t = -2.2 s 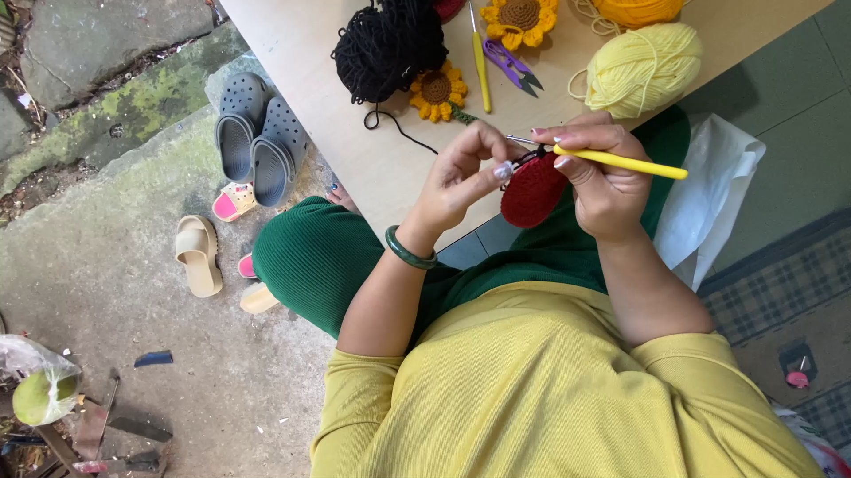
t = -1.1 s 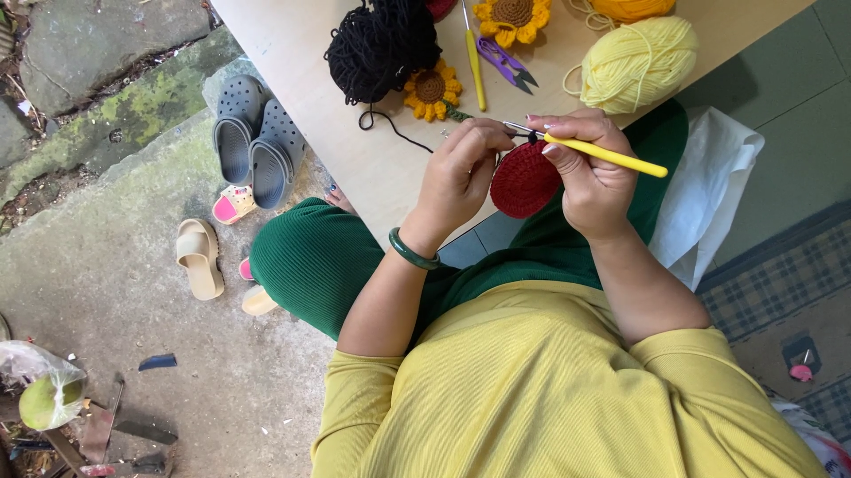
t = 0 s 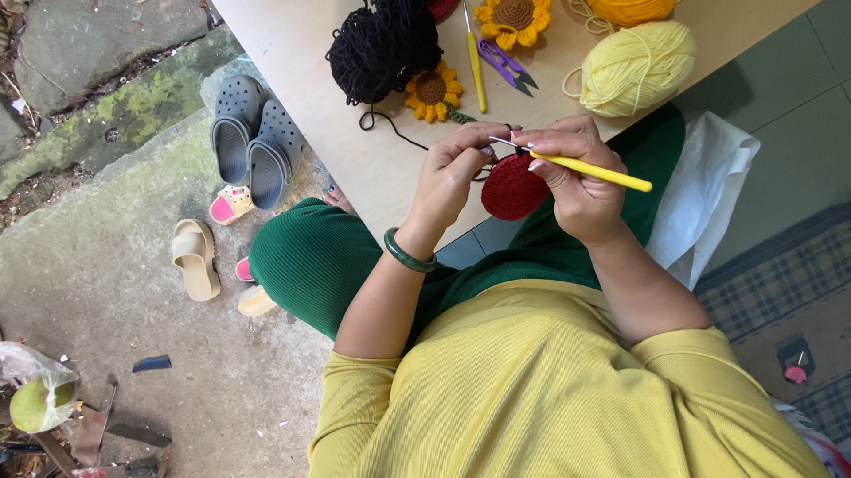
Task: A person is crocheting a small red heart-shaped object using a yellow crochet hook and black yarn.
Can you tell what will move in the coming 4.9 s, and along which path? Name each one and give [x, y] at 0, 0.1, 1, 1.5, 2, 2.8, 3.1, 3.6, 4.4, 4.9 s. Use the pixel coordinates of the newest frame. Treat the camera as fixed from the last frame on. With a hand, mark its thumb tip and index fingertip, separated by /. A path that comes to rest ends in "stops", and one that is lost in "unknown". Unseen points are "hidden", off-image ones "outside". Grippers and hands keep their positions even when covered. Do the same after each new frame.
yellow crochet hook: [577, 165] [578, 165] [573, 158] [552, 196] [598, 180] [577, 200] [567, 194] [570, 188] [572, 183] [594, 177]
left hand: [485, 154]/[512, 132] [487, 155]/[512, 133] [509, 166]/[511, 111] [520, 157]/[506, 109] [520, 168]/[512, 118] [515, 168]/[509, 120] [524, 176]/[516, 121] [525, 174]/[516, 120] [521, 170]/[510, 118] [515, 168]/[504, 112]
right hand: [531, 156]/[529, 152] [532, 156]/[530, 152] [530, 154]/[527, 148] [521, 170]/[520, 168] [557, 169]/[554, 168] [529, 182]/[531, 180] [527, 180]/[523, 175] [527, 175]/[522, 165] [532, 171]/[527, 164] [554, 166]/[549, 159]

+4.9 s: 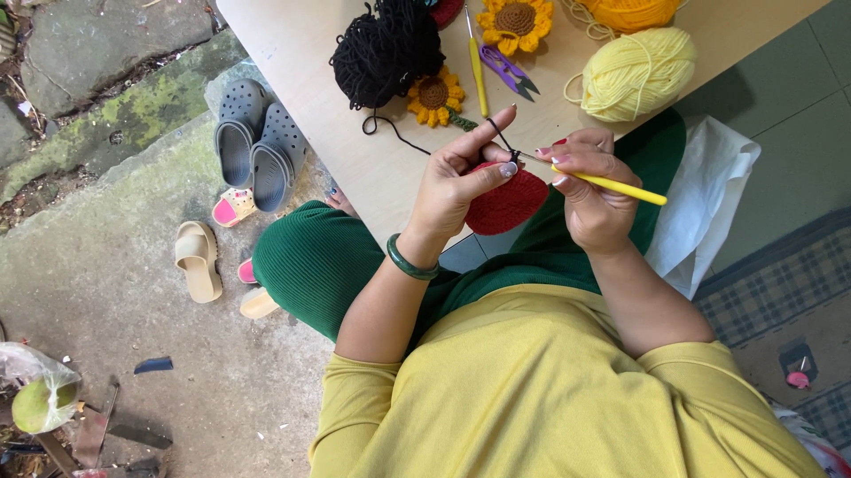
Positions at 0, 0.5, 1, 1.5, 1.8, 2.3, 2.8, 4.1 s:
yellow crochet hook: [594, 179] [601, 158] [603, 171] [606, 164] [594, 170] [599, 181] [602, 154] [587, 194]
left hand: [516, 170]/[505, 114] [515, 179]/[515, 126] [507, 172]/[509, 123] [508, 175]/[508, 123] [518, 177]/[516, 127] [514, 173]/[512, 124] [508, 179]/[513, 132] [522, 190]/[510, 112]
right hand: [554, 168]/[550, 161] [581, 158]/[575, 153] [570, 164]/[564, 163] [578, 158]/[574, 159] [555, 170]/[555, 165] [559, 166]/[556, 163] [591, 156]/[586, 148] [553, 184]/[545, 178]

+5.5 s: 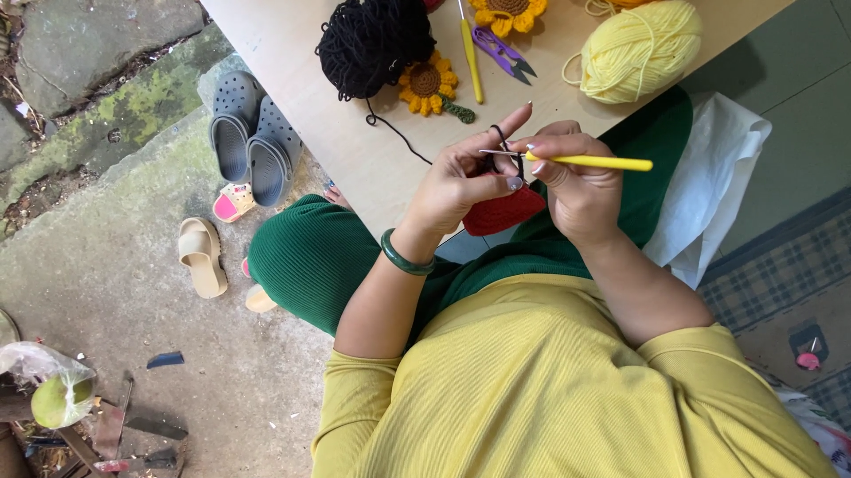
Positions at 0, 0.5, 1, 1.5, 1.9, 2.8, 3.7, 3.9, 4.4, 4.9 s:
yellow crochet hook: [572, 159] [581, 138] stops
red crocheted piece: [503, 206] [494, 185] [491, 188] [488, 194] stops
left hand: [527, 186]/[524, 109] [512, 173]/[515, 115] [514, 172]/[518, 106] [512, 177]/[521, 112] stops
right hand: [530, 158]/[529, 154] [553, 139]/[550, 133] [552, 143]/[549, 138] [550, 146]/[547, 141] [550, 148]/[544, 142] [549, 150]/[544, 144] [556, 149]/[551, 143] stops

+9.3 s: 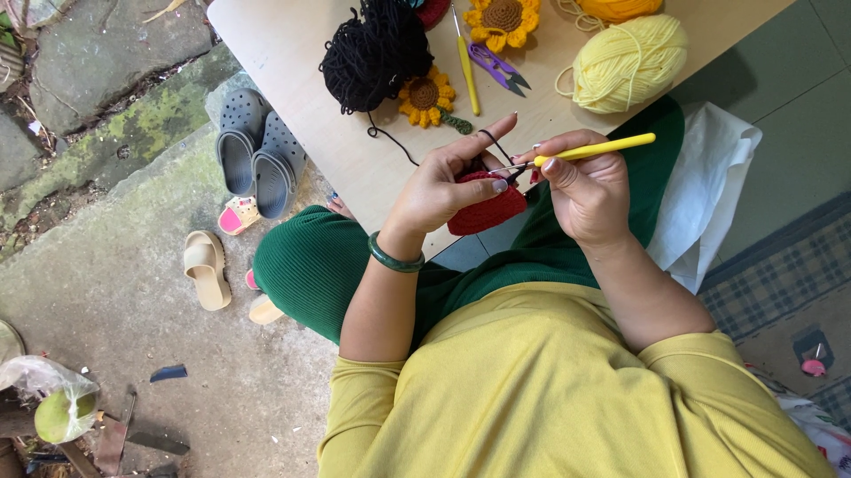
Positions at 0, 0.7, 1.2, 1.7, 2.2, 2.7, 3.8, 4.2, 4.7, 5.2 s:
yellow crochet hook: [576, 153] [576, 153] [577, 152] [560, 138] [533, 112] [535, 104] [528, 100] [541, 97] [555, 96] [562, 110]
red crocheted piece: [487, 204] [487, 203] [489, 204] [481, 198] [454, 170] [443, 168] [446, 174] stops
left hand: [505, 190]/[508, 121] [507, 192]/[510, 119] [507, 191]/[511, 121] [500, 179]/[497, 102] [471, 153]/[450, 57] [457, 157]/[438, 74] [472, 154]/[427, 46] [472, 155]/[440, 48] [466, 157]/[446, 56] [461, 162]/[452, 67]
right hand: [547, 157]/[542, 151] [548, 154]/[543, 147] [549, 154]/[544, 147] [531, 143]/[525, 137] [506, 107]/[498, 108] [519, 104]/[513, 98] [516, 103]/[511, 96] [526, 99]/[524, 96] [534, 101]/[532, 106] [518, 126]/[517, 135]

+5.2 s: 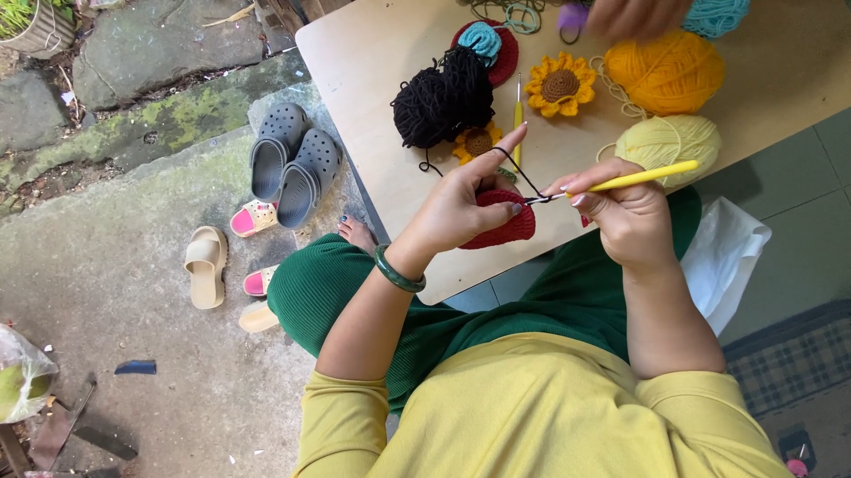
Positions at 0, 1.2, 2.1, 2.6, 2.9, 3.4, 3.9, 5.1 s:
yellow crochet hook: [616, 183] [595, 217] [575, 235] [592, 227] [598, 233] [607, 244] [605, 253] [625, 225]
red crocheted piece: [499, 220] [508, 217] [512, 218] [521, 197] [522, 214] [521, 218] stops
left hand: [513, 211]/[524, 129] [523, 206]/[538, 133] [526, 200]/[539, 136] [535, 202]/[533, 111] [541, 215]/[541, 112] [544, 212]/[536, 125] [536, 212]/[539, 136] [536, 207]/[528, 130]
right hand: [572, 189]/[570, 197] [546, 210]/[547, 210] [536, 212]/[535, 213] [545, 205]/[547, 198] [547, 220]/[549, 211] [559, 224]/[561, 217] [558, 235]/[566, 222] [584, 220]/[578, 210]

